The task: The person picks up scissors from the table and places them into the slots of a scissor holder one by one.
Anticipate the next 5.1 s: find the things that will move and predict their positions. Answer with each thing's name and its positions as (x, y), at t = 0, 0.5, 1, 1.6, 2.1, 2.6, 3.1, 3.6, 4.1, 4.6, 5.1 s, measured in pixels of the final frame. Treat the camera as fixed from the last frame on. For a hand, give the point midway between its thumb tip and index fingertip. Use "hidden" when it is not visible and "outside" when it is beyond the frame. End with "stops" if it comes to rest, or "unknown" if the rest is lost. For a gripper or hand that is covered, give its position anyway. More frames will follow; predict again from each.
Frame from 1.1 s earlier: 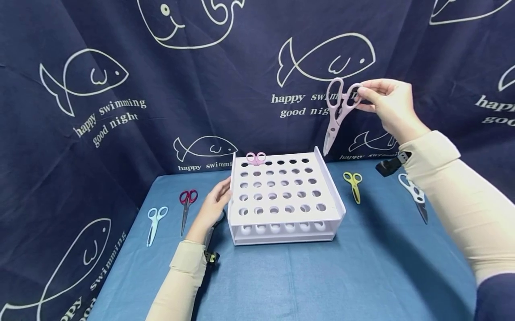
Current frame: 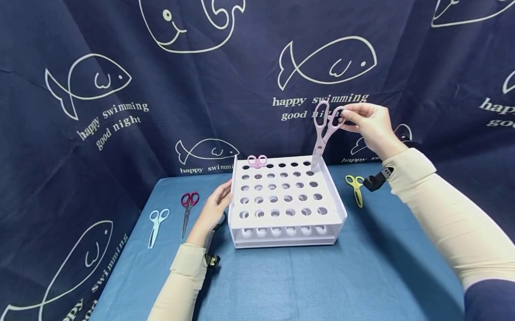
large pale pink scissors: (323, 136) (319, 143) (314, 152) (311, 155) stops
right hand: (347, 110) (341, 118) (334, 130) (328, 137) (328, 139) (326, 140) (326, 138) (325, 138) (328, 137) (340, 129) (348, 126)

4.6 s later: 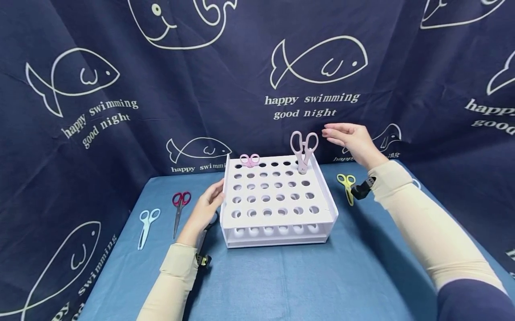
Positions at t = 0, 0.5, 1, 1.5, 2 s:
right hand: (332, 128) (340, 125) (354, 130) (367, 136) (376, 140)

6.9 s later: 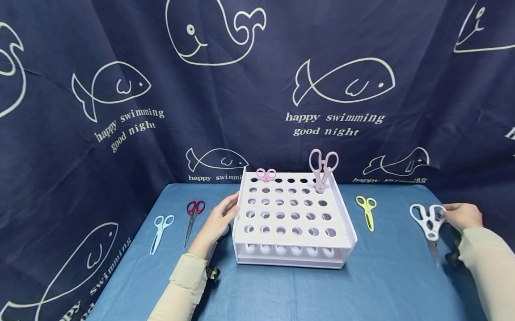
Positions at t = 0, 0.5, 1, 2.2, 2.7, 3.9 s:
large white kitchen scissors: hidden (428, 224) (423, 211) (394, 177) (382, 170) (333, 162)

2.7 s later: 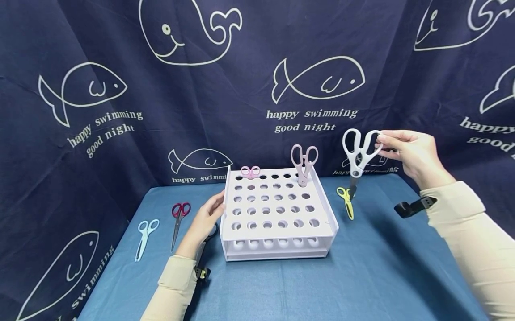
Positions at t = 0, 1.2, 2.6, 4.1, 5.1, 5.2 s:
large white kitchen scissors: (357, 162) (313, 157) (273, 165) (266, 182) stops
right hand: (383, 134) (341, 127) (295, 141) (281, 161) (278, 166) (279, 166)

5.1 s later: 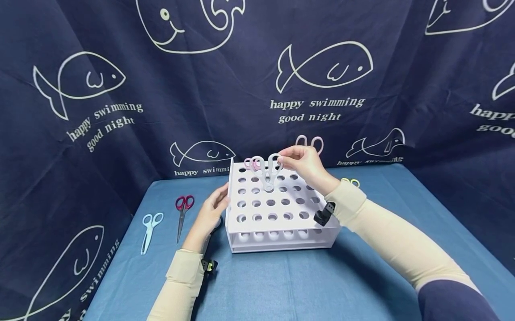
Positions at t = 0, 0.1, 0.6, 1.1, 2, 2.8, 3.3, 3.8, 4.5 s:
right hand: (283, 158) (284, 159) (286, 163) (287, 163) (297, 154) (325, 142) (348, 132) (356, 134) (356, 153)

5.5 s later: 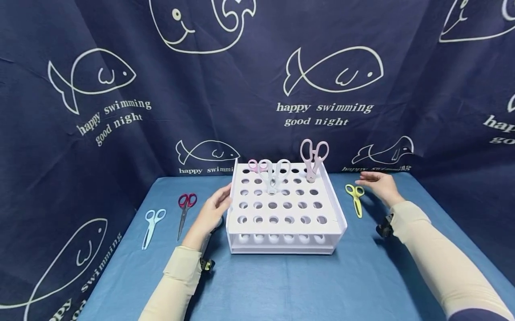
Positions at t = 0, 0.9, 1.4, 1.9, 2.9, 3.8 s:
small yellow scissors: (356, 198) (356, 198) (359, 201) (366, 209) (368, 194) (367, 168)
right hand: (364, 178) (362, 191) (364, 191) (376, 196) (381, 178) (383, 152)

